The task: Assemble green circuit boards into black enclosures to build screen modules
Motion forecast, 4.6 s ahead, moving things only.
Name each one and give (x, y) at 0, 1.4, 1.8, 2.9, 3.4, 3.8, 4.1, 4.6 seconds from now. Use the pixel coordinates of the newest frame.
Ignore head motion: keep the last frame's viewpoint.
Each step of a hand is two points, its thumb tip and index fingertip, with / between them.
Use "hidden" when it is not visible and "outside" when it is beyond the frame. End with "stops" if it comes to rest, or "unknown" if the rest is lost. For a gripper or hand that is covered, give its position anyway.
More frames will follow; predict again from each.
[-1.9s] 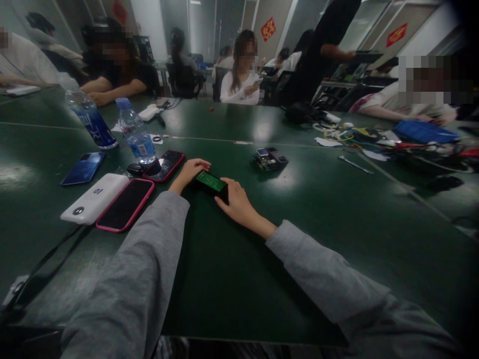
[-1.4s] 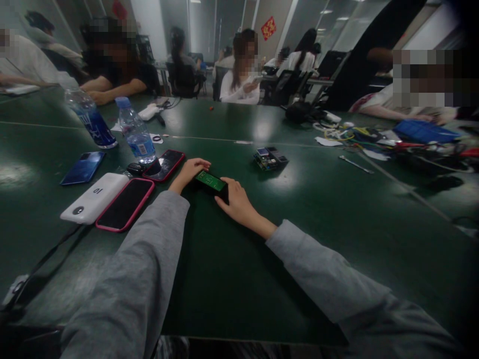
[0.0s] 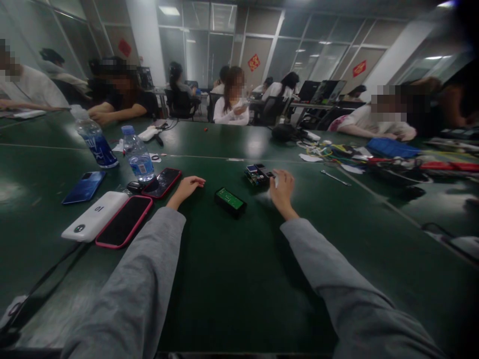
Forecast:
green circuit board with small screen: (256, 177) hidden (462, 275) (462, 275) (462, 275) hidden hidden hidden
black plastic enclosure with window: (267, 175) (267, 175) (267, 175) hidden hidden hidden (284, 191) (224, 188)

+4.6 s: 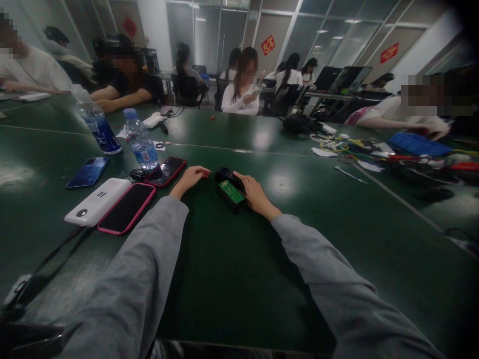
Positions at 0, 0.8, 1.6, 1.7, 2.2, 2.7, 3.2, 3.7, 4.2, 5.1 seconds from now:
black plastic enclosure with window: (230, 179) (240, 175) stops
right hand: (238, 190)/(235, 172) (240, 181)/(245, 169) (247, 177)/(246, 174) (248, 176)/(247, 173) (239, 183)/(241, 171) stops

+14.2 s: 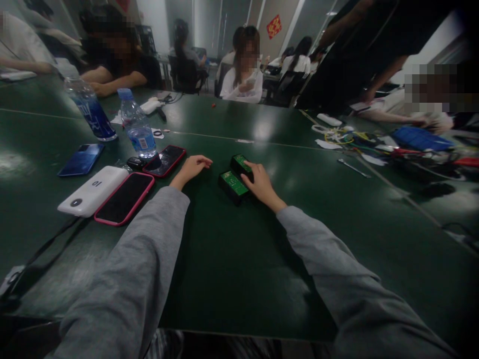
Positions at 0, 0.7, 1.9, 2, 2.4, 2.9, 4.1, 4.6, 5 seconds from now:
green circuit board with small screen: (243, 164) (243, 163) (242, 163) (242, 163) (241, 163) (241, 163) (242, 164) (242, 164) (252, 159)
right hand: (243, 175)/(245, 162) (243, 175)/(244, 162) (243, 175)/(244, 162) (243, 175)/(244, 162) (243, 175)/(244, 162) (243, 175)/(244, 162) (243, 176)/(244, 163) (244, 175)/(244, 162) (253, 172)/(258, 156)

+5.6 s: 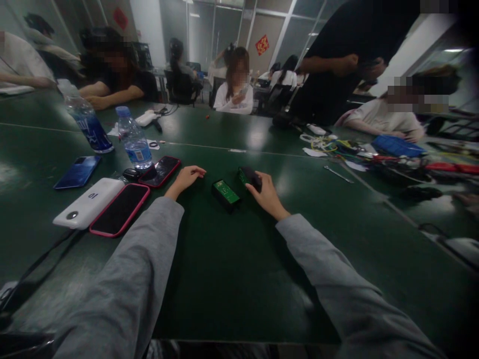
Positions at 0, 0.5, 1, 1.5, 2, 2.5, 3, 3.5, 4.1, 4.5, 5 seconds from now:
black plastic enclosure with window: (251, 178) (238, 177) (251, 167) (257, 176) stops
right hand: (248, 186)/(254, 173) (241, 191)/(240, 174) (253, 182)/(261, 165) (262, 182)/(267, 172) (238, 192)/(232, 184) (226, 201)/(227, 187) (218, 213)/(220, 190) (224, 204)/(225, 188) (226, 200)/(226, 187) (227, 199)/(227, 188) (224, 203)/(225, 188)

